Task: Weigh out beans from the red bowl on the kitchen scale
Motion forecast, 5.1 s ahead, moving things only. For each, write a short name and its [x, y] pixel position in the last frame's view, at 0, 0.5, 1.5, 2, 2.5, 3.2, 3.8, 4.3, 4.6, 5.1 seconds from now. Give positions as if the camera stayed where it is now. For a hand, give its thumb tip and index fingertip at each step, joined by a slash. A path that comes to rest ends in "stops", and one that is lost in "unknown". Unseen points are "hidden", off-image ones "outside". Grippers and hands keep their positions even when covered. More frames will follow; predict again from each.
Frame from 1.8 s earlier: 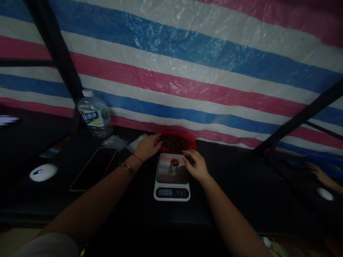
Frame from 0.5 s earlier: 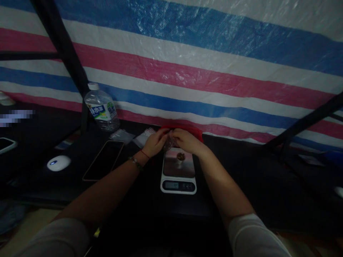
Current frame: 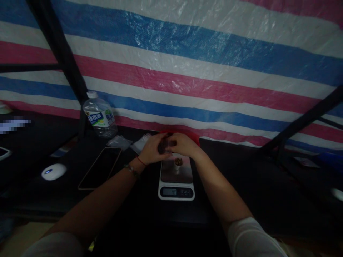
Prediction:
small clear zip bag: [166, 145] [156, 140] [158, 140] [158, 140] [158, 141] [160, 141] stops
left hand: [170, 153]/[168, 135] [161, 140]/[159, 135] [163, 143]/[162, 139] [164, 142]/[162, 139] [164, 143]/[163, 139] [166, 144]/[164, 139] [168, 148]/[166, 140] stops
right hand: [167, 149]/[166, 147] [179, 148]/[176, 143] [183, 146]/[178, 145] [180, 163]/[175, 164] [181, 159]/[175, 161] [183, 151]/[176, 154] [183, 148]/[183, 147] [182, 151]/[180, 151] [180, 164]/[177, 165] [182, 164]/[177, 165]

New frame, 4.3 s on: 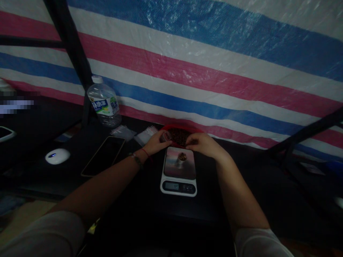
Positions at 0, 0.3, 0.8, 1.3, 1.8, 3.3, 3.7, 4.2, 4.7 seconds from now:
small clear plastic cup: [182, 159] [182, 159] [182, 159] [182, 159] [182, 159] [180, 140] [179, 141] [182, 141] [180, 157]
small clear zip bag: [165, 136] [165, 137] [165, 136] [166, 136] [165, 137] [171, 143] [170, 142] [166, 140] [160, 136]
left hand: [172, 142]/[170, 134] [172, 142]/[170, 136] [172, 142]/[170, 135] [173, 142]/[170, 136] [172, 143]/[170, 131] [177, 152]/[174, 142] [176, 150]/[175, 140] [174, 146]/[171, 139] [162, 128]/[169, 129]
right hand: [187, 147]/[185, 147] [185, 159]/[181, 161] [186, 160]/[181, 160] [187, 157]/[186, 158] [199, 148]/[189, 145] [177, 146]/[176, 135] [176, 144]/[172, 136] [183, 147]/[178, 135] [180, 160]/[174, 145]

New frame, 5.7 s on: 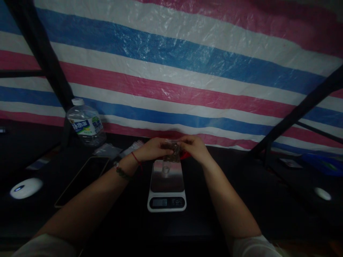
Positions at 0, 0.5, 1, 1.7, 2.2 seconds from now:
left hand: [174, 153]/[178, 151] [170, 139]/[168, 140] [170, 139]/[168, 141] [172, 142]/[171, 142] [172, 144]/[173, 146]

